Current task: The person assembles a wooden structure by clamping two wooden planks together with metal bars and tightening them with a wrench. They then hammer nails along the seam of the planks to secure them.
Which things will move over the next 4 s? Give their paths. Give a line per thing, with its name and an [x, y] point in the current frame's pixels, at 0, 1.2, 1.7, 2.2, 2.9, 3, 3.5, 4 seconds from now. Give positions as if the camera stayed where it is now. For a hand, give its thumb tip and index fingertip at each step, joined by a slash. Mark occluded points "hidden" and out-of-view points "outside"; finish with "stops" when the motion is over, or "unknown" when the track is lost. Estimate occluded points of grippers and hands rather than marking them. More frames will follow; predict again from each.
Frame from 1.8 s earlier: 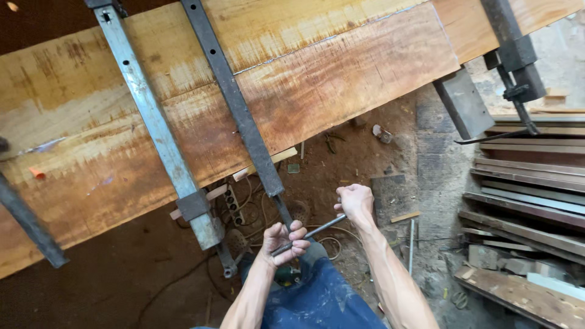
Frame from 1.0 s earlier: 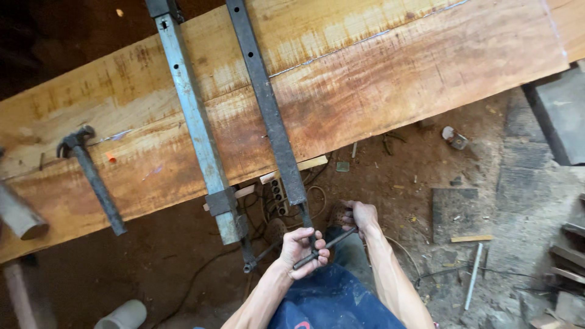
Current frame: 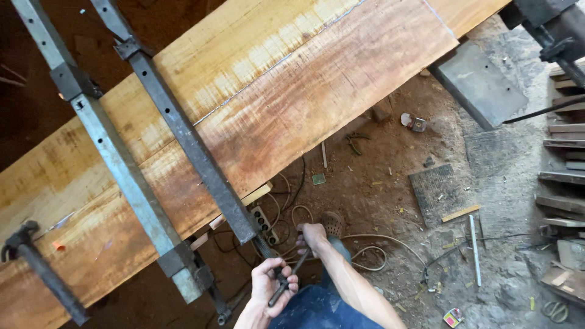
dark metal rod: [290, 277] [284, 268] [288, 256] [299, 244] [222, 225] [184, 263] outside outside
screw spindle of dark bar clamp: [266, 253] [264, 244] [259, 244] [250, 255] [238, 291] stops
left hand: [278, 257]/[281, 265] [281, 242]/[284, 253] [276, 251]/[282, 254] [256, 266]/[263, 256] [238, 295]/[241, 284] [224, 300]/[227, 289] outside outside
right hand: [298, 225]/[298, 231] [294, 222]/[291, 229] [300, 231]/[298, 237] [312, 231]/[308, 229] [267, 224]/[266, 227] [238, 273]/[228, 265] outside outside

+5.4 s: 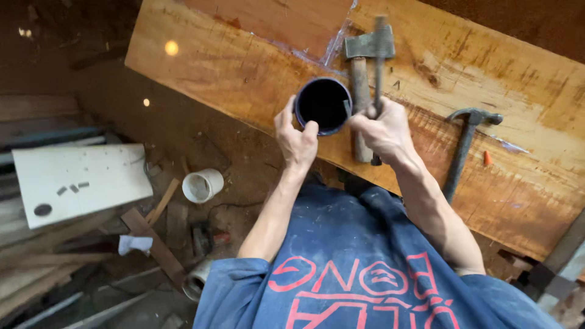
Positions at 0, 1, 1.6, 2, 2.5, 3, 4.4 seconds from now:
dark metal rod: [378, 89] [395, 46] [394, 48] [400, 36] [378, 56] [352, 84] [415, 294]
purple can: [323, 106] [331, 109] [335, 112] [320, 116] [307, 114] [287, 104] [398, 235]
hatchet with wooden handle: [361, 88] [361, 88] [361, 88] [361, 88] [352, 71] [343, 77] [416, 304]
left hand: [310, 120]/[291, 94] [299, 116]/[291, 98] [303, 117]/[294, 99] [298, 118]/[292, 100] [289, 117]/[283, 99] [280, 119]/[275, 99] [431, 262]/[434, 253]
right hand: [354, 116]/[366, 118] [392, 64]/[400, 68] [373, 69]/[385, 73] [391, 58]/[400, 58] [367, 83]/[372, 84] [337, 124]/[353, 108] [394, 278]/[390, 279]

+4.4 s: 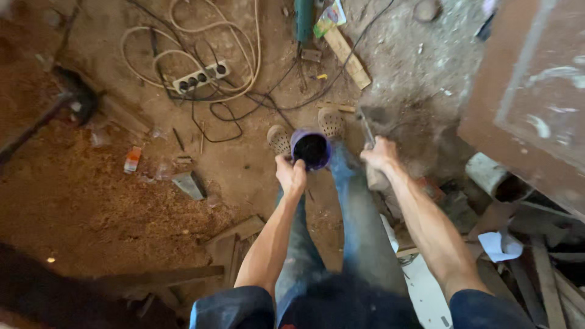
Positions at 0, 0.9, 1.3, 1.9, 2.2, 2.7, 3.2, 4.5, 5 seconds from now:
dark metal rod: [367, 133] [343, 123] [343, 123] [343, 123] [343, 123] [343, 123] [343, 123] hidden hidden
purple can: [311, 149] [322, 131] [316, 129] [321, 120] [322, 122] [327, 130] [357, 85] hidden hidden
hatchet with wooden handle: [375, 146] [347, 105] [347, 105] [347, 105] [347, 105] [347, 105] hidden hidden hidden
claw hammer: hidden hidden hidden hidden hidden hidden hidden [29, 232] [60, 253]
steel nail: hidden hidden hidden [319, 137] [307, 139] [312, 144] hidden [153, 262] hidden
left hand: [298, 160]/[287, 156] [314, 150]/[308, 144] [311, 147]/[304, 141] [312, 137]/[306, 132] [315, 138]/[307, 133] [321, 142]/[313, 137] [322, 146]/[316, 140] [152, 265]/[158, 256] [142, 279]/[144, 271]
right hand: [364, 152]/[371, 147] [313, 138]/[311, 134] [312, 138]/[311, 133] [324, 138]/[324, 135] [327, 138]/[328, 138] [333, 141]/[337, 142] [362, 95]/[363, 98] [85, 246]/[66, 239] [114, 253]/[113, 245]

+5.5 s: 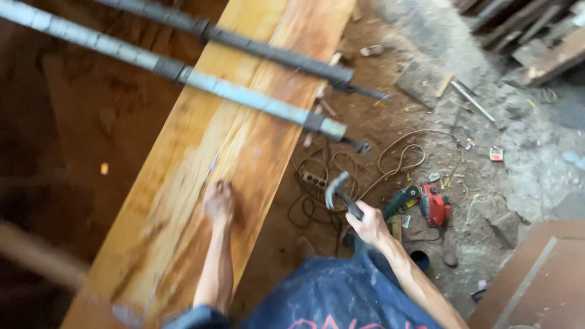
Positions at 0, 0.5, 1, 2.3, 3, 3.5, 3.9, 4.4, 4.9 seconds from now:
claw hammer: [347, 201] [457, 135] [531, 72] outside outside outside outside outside outside
left hand: [226, 182]/[222, 181] [412, 143]/[401, 150] [516, 29]/[508, 38] outside outside outside outside outside outside
right hand: [348, 214]/[354, 212] [455, 143]/[457, 144] [530, 76]/[527, 85] outside outside outside outside outside outside

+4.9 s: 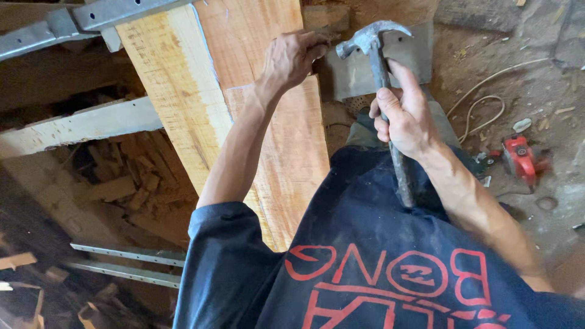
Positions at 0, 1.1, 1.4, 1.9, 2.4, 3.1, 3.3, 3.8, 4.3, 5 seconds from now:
claw hammer: [386, 97] [373, 102] [376, 104] [385, 97] [385, 100] [409, 86] [412, 90] [414, 98] [347, 140] [432, 100]
steel nail: [325, 46] [327, 59] [327, 59] [332, 57] [333, 58] [338, 61] [336, 71] stops
left hand: [323, 49]/[324, 41] [329, 62]/[327, 55] [327, 64]/[332, 45] [328, 63]/[322, 61] [332, 62]/[322, 57] [329, 66]/[328, 43] [331, 68]/[328, 45] [275, 68]/[268, 58] [282, 81]/[270, 73] [285, 87]/[279, 70]
right hand: [380, 91]/[382, 64] [373, 89]/[379, 71] [375, 90]/[382, 72] [378, 88]/[387, 74] [379, 87]/[386, 72] [398, 72]/[405, 57] [405, 65]/[410, 48] [408, 90]/[415, 71] [345, 147]/[344, 133] [434, 74]/[436, 62]

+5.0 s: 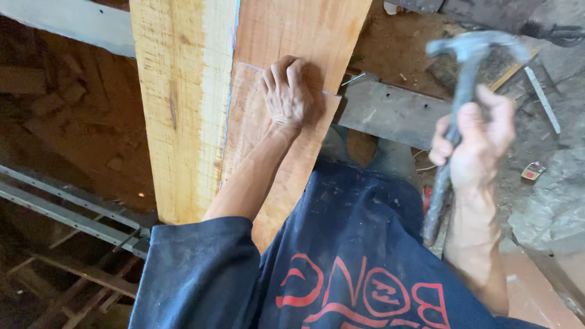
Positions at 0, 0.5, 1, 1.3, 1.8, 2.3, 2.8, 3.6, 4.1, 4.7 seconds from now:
claw hammer: [459, 119] [481, 125] [417, 123] [414, 121] [458, 123] [432, 111] [428, 122] [392, 119] [408, 112] [403, 109]
steel nail: [352, 80] [352, 80] [353, 75] [356, 77] [355, 76] [352, 68] [333, 58] stops
left hand: [302, 78]/[302, 58] [306, 74]/[307, 58] [345, 93]/[346, 63] [347, 85]/[351, 72] [346, 87]/[353, 70] [344, 87]/[352, 71] [333, 69]/[332, 43] [328, 61]/[324, 37] [325, 73]/[323, 40] [317, 35]/[316, 19]
right hand: [470, 95]/[470, 85] [503, 116]/[504, 107] [418, 110]/[423, 99] [409, 115]/[417, 100] [449, 110]/[457, 96] [424, 114]/[430, 100] [429, 115]/[439, 97] [400, 99]/[401, 85] [408, 88]/[409, 75] [399, 101]/[408, 83]

